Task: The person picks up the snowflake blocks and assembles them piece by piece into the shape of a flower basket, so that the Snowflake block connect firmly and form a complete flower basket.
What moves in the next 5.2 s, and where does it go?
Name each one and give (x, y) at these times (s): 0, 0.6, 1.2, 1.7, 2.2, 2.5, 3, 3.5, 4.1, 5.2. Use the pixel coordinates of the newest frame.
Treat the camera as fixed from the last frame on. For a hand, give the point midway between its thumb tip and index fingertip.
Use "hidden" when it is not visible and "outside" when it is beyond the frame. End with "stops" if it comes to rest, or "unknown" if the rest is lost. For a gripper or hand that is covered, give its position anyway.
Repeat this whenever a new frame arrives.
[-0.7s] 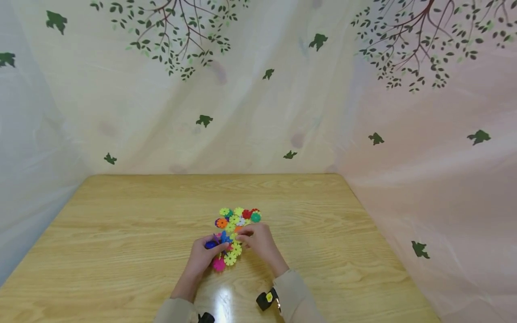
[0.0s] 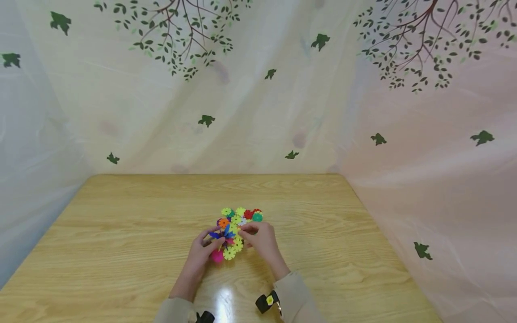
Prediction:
multicolored snowflake block basket assembly: (223, 244) (217, 240) (213, 238) (213, 240) (217, 244) stops
right hand: (240, 231) (235, 234) (239, 242) (245, 236) (240, 232) (238, 233) (239, 234) (241, 238) (240, 238) (245, 229)

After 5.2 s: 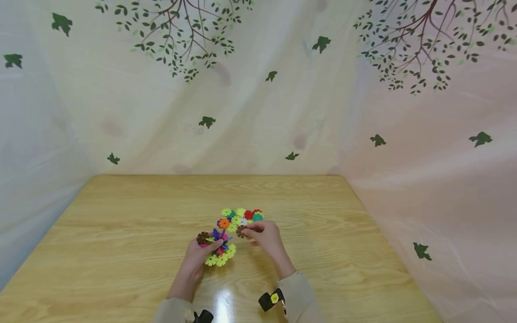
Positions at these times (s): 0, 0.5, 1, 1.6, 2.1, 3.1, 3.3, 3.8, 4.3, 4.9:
multicolored snowflake block basket assembly: (217, 247) (220, 248) (223, 250) (223, 251) (224, 252) (225, 253) (224, 253) (226, 256) stops
brown snowflake block: (242, 231) (235, 238) (235, 240) (236, 242) (237, 244) (237, 244) (237, 244) (239, 248) stops
green snowflake block: (258, 217) (258, 217) (258, 217) (258, 217) (257, 219) (253, 223) (246, 226) (236, 235) (235, 239) (236, 242)
left hand: (221, 238) (223, 238) (226, 240) (227, 241) (226, 243) (227, 243) (227, 243) (228, 245) (230, 245) (231, 249)
right hand: (245, 229) (238, 237) (238, 240) (243, 238) (260, 222) (256, 223) (249, 225) (240, 233) (238, 237) (239, 240)

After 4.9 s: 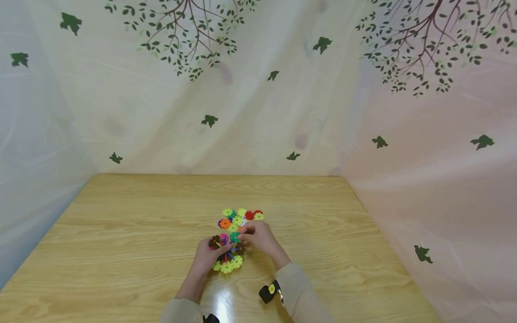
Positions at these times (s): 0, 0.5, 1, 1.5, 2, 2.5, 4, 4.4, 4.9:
multicolored snowflake block basket assembly: (227, 253) (225, 248) (223, 238) (222, 238) (218, 237) (215, 238) (221, 241) stops
brown snowflake block: (240, 248) (240, 242) (236, 241) (234, 245) (230, 243) (226, 245) (230, 251) stops
red snowflake block: (250, 215) (250, 215) (250, 215) (250, 215) (250, 215) (248, 213) (231, 226) (232, 230) (231, 233)
left hand: (230, 244) (224, 236) (221, 231) (221, 230) (217, 230) (215, 231) (220, 233) stops
right hand: (239, 236) (237, 230) (241, 229) (241, 235) (250, 223) (247, 213) (234, 226) (234, 229) (234, 233)

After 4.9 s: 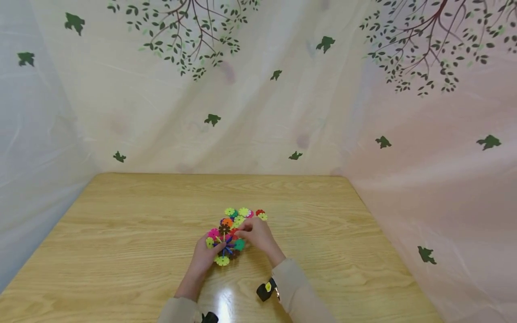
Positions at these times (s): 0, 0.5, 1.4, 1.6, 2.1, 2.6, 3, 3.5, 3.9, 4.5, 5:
right hand: (238, 234) (240, 235) (244, 229) (245, 229) (245, 229) (241, 234) (241, 236) (242, 234) (242, 237) (251, 226) (263, 230)

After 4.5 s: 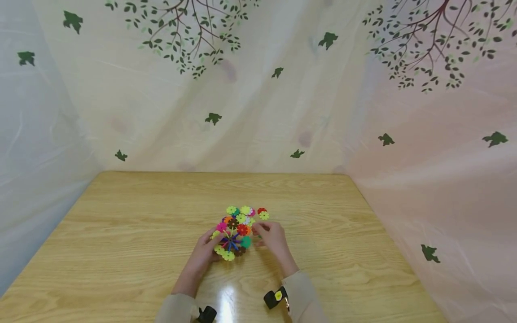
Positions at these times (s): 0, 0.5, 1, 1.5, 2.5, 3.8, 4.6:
red snowflake block: (242, 230) (236, 225) (238, 230) (241, 231) (243, 241) hidden hidden
green snowflake block: hidden (262, 233) (263, 233) (263, 233) (263, 234) (248, 230) (249, 233)
left hand: (225, 229) (221, 227) (225, 231) (227, 231) (229, 234) (232, 238) (233, 238)
right hand: (253, 225) (264, 229) (264, 235) (264, 233) (264, 233) (250, 229) (251, 231)

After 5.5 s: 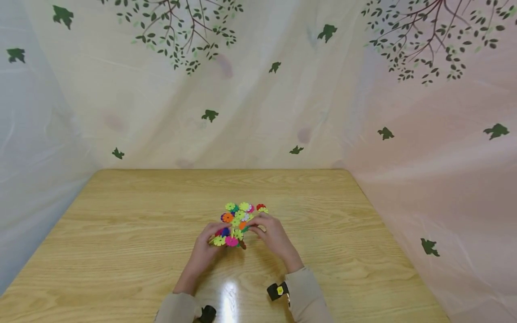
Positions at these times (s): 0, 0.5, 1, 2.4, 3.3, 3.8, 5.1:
left hand: (229, 233) (229, 233) (228, 234) (234, 237) (228, 243) (228, 232) (230, 233)
right hand: (248, 228) (246, 230) (247, 232) (245, 239) (246, 236) (246, 231) (244, 232)

